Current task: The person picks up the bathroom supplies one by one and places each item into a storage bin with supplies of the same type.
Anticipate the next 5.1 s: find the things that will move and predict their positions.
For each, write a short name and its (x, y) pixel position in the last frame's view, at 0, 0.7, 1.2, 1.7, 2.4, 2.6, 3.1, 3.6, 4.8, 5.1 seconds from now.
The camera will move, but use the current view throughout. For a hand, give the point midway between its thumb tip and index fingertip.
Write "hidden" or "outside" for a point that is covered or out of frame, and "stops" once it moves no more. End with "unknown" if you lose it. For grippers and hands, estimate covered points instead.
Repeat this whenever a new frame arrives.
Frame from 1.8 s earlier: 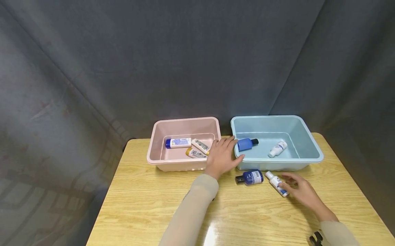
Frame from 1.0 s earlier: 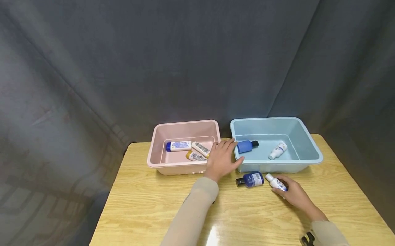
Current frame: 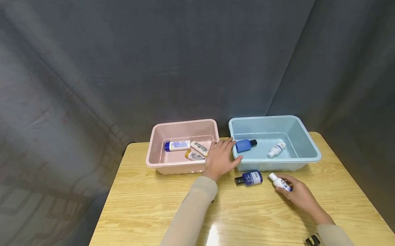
small white bottle with blue label: (280, 182) (284, 185) (283, 184) (281, 183) (276, 178) (274, 174) (269, 164) (267, 155) (268, 142) (268, 141)
right hand: (281, 184) (285, 186) (283, 186) (281, 184) (278, 181) (276, 176) (269, 166) (268, 157) (269, 145) (270, 144)

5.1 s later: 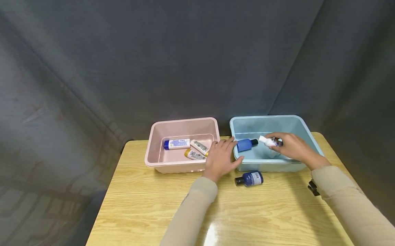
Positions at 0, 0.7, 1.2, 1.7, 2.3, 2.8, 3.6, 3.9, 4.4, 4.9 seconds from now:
small white bottle with blue label: (270, 141) (263, 145) (261, 148) (260, 150) (257, 156) stops
right hand: (272, 144) (266, 148) (262, 151) (262, 152) (264, 147) (267, 143) (271, 147) (271, 150) (269, 158) (267, 170)

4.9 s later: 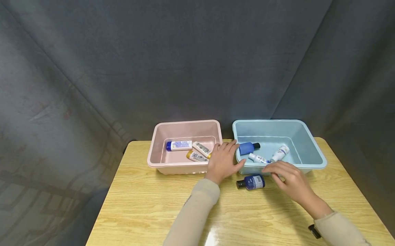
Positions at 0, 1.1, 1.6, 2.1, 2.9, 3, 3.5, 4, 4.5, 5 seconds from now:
right hand: (270, 174) (263, 190) (260, 191) (254, 191) (254, 186) (254, 186) (251, 187) stops

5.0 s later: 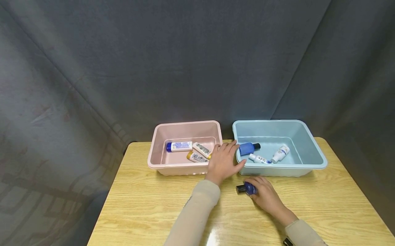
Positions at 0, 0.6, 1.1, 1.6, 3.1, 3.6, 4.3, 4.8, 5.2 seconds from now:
dark blue labeled bottle with black cap: (250, 189) (249, 190) (251, 192) (253, 192) (261, 189) (263, 187) (268, 182) (272, 177) (274, 173)
right hand: (251, 189) (251, 192) (252, 194) (256, 195) (265, 193) (267, 191) (271, 184) (274, 179) (274, 173)

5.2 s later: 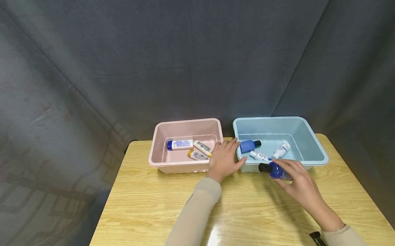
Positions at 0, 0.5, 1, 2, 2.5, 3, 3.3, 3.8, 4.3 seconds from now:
dark blue labeled bottle with black cap: (275, 170) (277, 162) (279, 155) (288, 148) stops
right hand: (274, 170) (279, 163) (280, 157) (293, 150) (294, 147) (293, 148) stops

